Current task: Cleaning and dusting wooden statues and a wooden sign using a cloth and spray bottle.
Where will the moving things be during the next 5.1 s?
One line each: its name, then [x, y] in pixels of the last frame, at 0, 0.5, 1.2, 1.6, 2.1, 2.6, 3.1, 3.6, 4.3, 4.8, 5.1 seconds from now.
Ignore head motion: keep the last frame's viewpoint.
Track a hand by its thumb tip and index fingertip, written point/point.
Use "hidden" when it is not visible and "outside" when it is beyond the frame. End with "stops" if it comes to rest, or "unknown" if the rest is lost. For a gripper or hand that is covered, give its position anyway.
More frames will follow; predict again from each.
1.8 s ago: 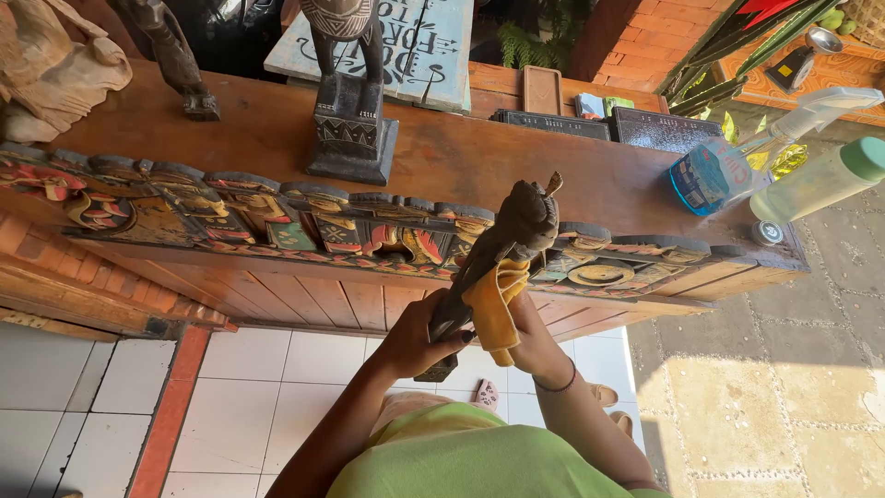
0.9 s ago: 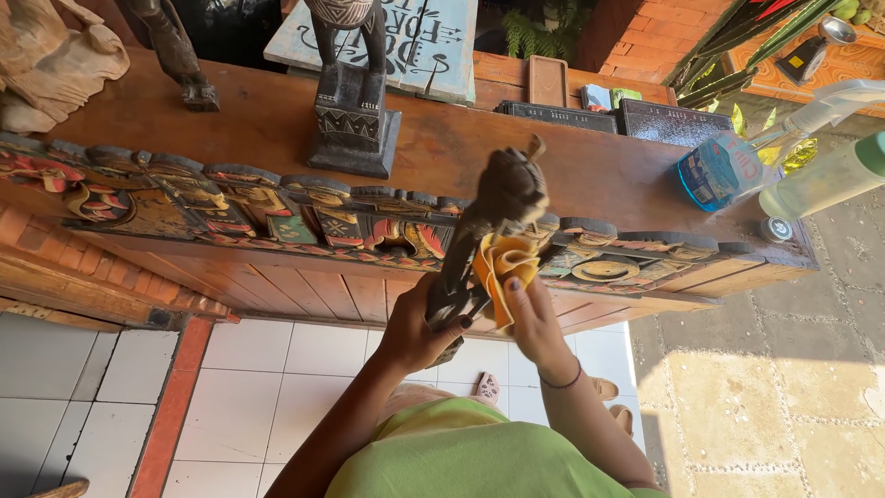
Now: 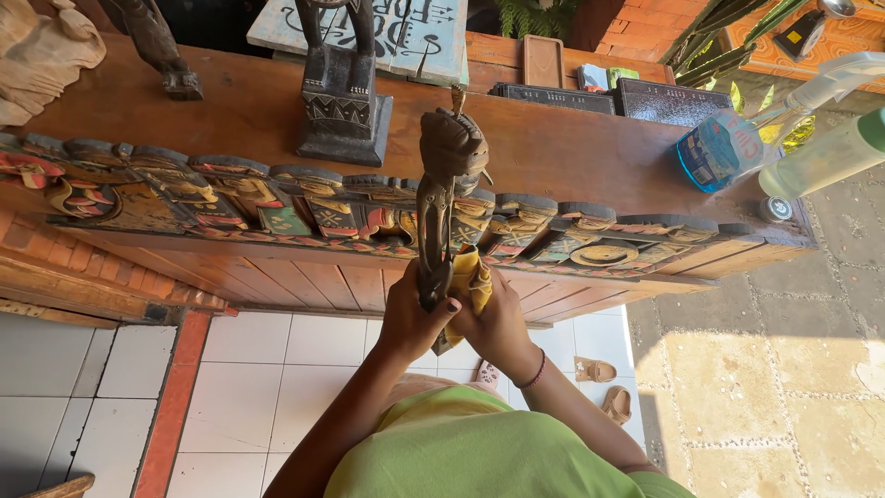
slender wooden statue with topknot and earrings: [438, 221] [440, 232] [481, 256] [502, 274] [495, 283] [495, 291] [494, 270] [486, 256] [464, 238] [475, 232] [489, 216]
yellow cloth: [470, 284] [556, 209] [587, 192] [595, 202] [589, 206] [568, 218] [546, 243] [505, 268] [530, 266] [517, 272] [532, 266]
left hand: [459, 304]/[444, 267] [424, 303]/[453, 277] [456, 339]/[461, 308] [460, 349]/[467, 332] [445, 328]/[474, 341] [446, 336]/[474, 344] [470, 336]/[475, 320] [463, 332]/[465, 306] [449, 315]/[454, 284] [468, 312]/[461, 284] [492, 297]/[475, 273]
right hand: [450, 301]/[456, 272] [551, 226]/[548, 201] [583, 201]/[563, 181] [601, 196]/[561, 199] [627, 205]/[559, 162] [599, 210]/[536, 206] [567, 223]/[518, 212] [492, 259]/[478, 264] [519, 272]/[513, 231] [487, 286]/[495, 253] [508, 282]/[500, 253]

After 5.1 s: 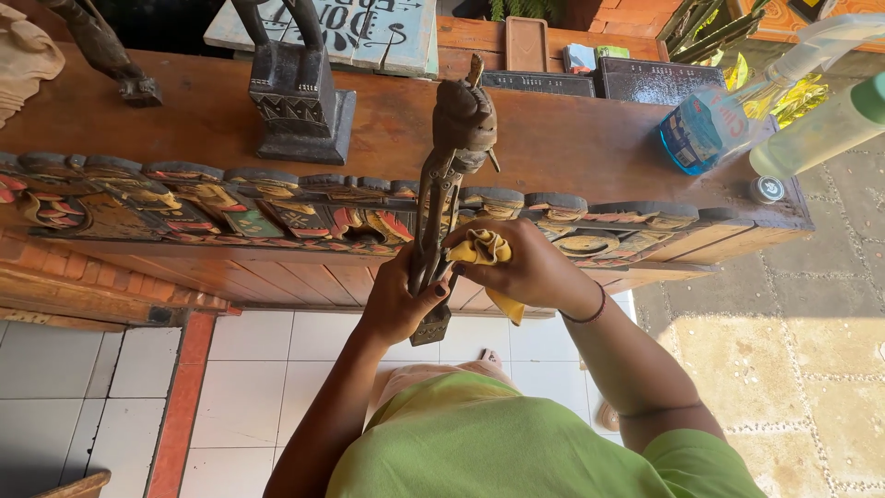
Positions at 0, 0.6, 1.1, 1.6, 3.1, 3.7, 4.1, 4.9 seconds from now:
slender wooden statue with topknot and earrings: [442, 205] [498, 112] [462, 70] [445, 76] [410, 69] [411, 72] [416, 62] [416, 62]
yellow cloth: [484, 255] [572, 134] [510, 76] [478, 101] [438, 96] [438, 98] [458, 98] [520, 315]
left hand: [448, 288]/[438, 264] [452, 283]/[430, 197] [433, 269]/[405, 210] [425, 268]/[400, 215] [415, 272]/[392, 224] [419, 268]/[399, 222] [411, 266]/[393, 220] [502, 331]/[509, 286]
right hand: [460, 272]/[450, 243] [540, 141]/[527, 117] [484, 78]/[489, 58] [457, 105]/[460, 78] [419, 100]/[423, 72] [419, 104]/[420, 75] [434, 102]/[440, 60] [558, 312]/[533, 264]

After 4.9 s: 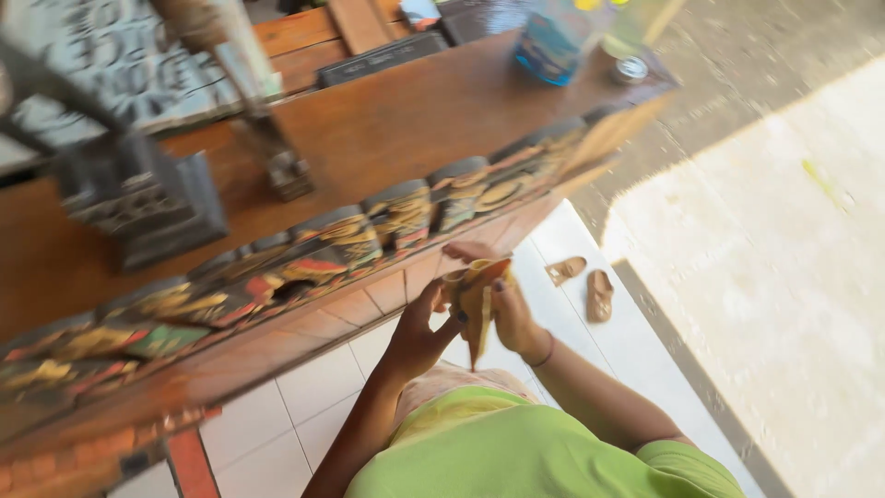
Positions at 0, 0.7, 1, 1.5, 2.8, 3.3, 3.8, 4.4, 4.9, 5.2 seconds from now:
yellow cloth: [476, 297] [662, 408] [738, 479] outside outside hidden hidden hidden outside outside
left hand: [469, 318]/[455, 272] [671, 422]/[672, 392] [722, 473]/[725, 459] outside unknown
right hand: [505, 285]/[464, 247] [658, 441]/[655, 388] outside/[733, 462] outside outside unknown

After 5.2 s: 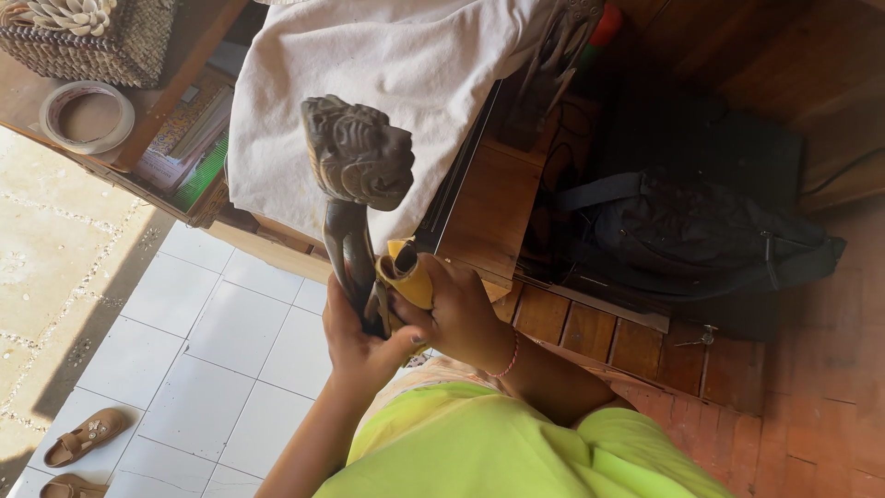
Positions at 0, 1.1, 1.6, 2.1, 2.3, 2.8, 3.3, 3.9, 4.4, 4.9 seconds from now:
dark wooden statue with large carved head: [353, 238] [265, 298] [179, 419] outside outside outside outside outside outside hidden
yellow cloth: [407, 277] [298, 314] [226, 331] outside outside outside outside outside outside hidden
left hand: [419, 334]/[364, 255] [284, 351]/[275, 312] [185, 489]/[197, 432] outside outside outside outside outside outside unknown
right hand: [391, 299]/[392, 266] [296, 337]/[287, 308] [224, 335]/[219, 341] outside outside outside outside outside outside unknown

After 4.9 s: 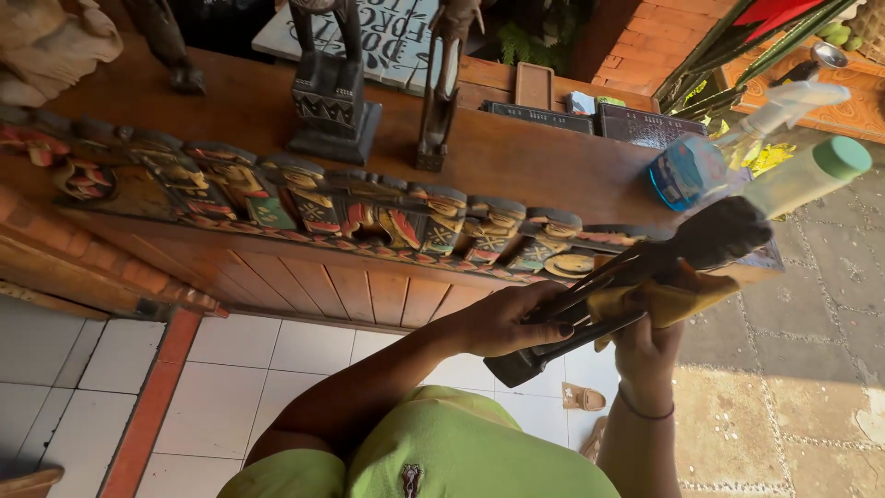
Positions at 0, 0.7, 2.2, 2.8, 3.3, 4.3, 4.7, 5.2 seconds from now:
dark wooden statue with large carved head: [629, 284] [625, 124] [555, 80] [554, 75] [548, 81] [540, 89] [542, 84] [547, 79]
yellow cloth: [671, 297] [673, 111] [577, 86] [584, 121] [550, 143] [555, 129] [581, 128] [648, 136]
left hand: [567, 336]/[572, 309] [545, 206]/[561, 151] [540, 177]/[517, 116] [541, 177]/[521, 116] [543, 174]/[521, 118] [550, 177]/[518, 112] [542, 177]/[509, 107] [547, 184]/[514, 107]
right hand: [641, 299]/[638, 266] [636, 121]/[626, 98] [565, 88]/[560, 81] [580, 130]/[576, 129] [541, 155]/[549, 147] [535, 146]/[543, 106] [562, 142]/[576, 93] [630, 143]/[645, 126]

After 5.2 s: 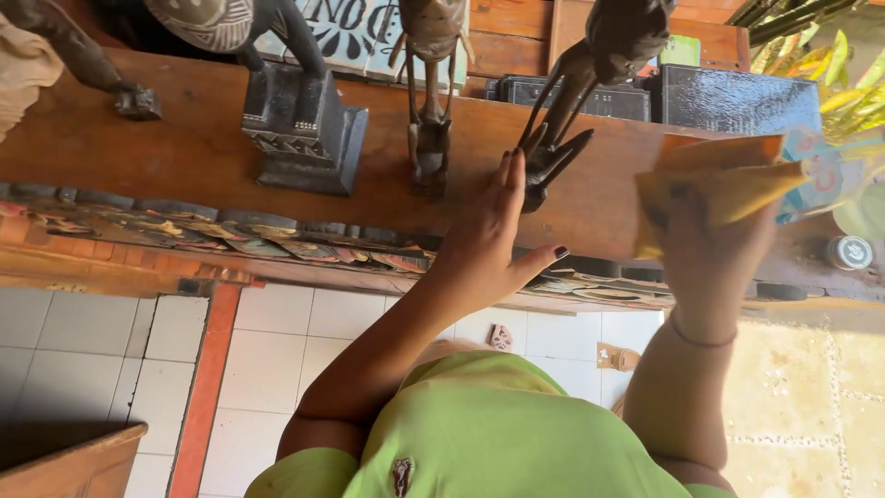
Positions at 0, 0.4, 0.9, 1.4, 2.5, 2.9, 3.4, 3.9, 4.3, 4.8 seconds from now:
yellow cloth: [712, 187] [575, 190] [563, 187] [565, 178] [593, 199] [559, 204] [561, 206] [608, 188] [605, 172] [569, 182]
left hand: [562, 253]/[516, 152] [553, 252]/[517, 159] [554, 249]/[516, 159] [557, 250]/[511, 156] [416, 169]/[389, 121] [413, 154]/[413, 120] [406, 153]/[403, 121] [445, 198]/[430, 180] [536, 237]/[507, 161] [556, 248]/[511, 160]
right hand: [685, 194]/[709, 171] [569, 193]/[583, 160] [554, 190]/[572, 170] [550, 192]/[566, 177] [606, 212]/[605, 187] [572, 216]/[574, 198] [575, 218]/[574, 199] [618, 202]/[627, 164] [621, 186]/[628, 154] [564, 194]/[570, 170]

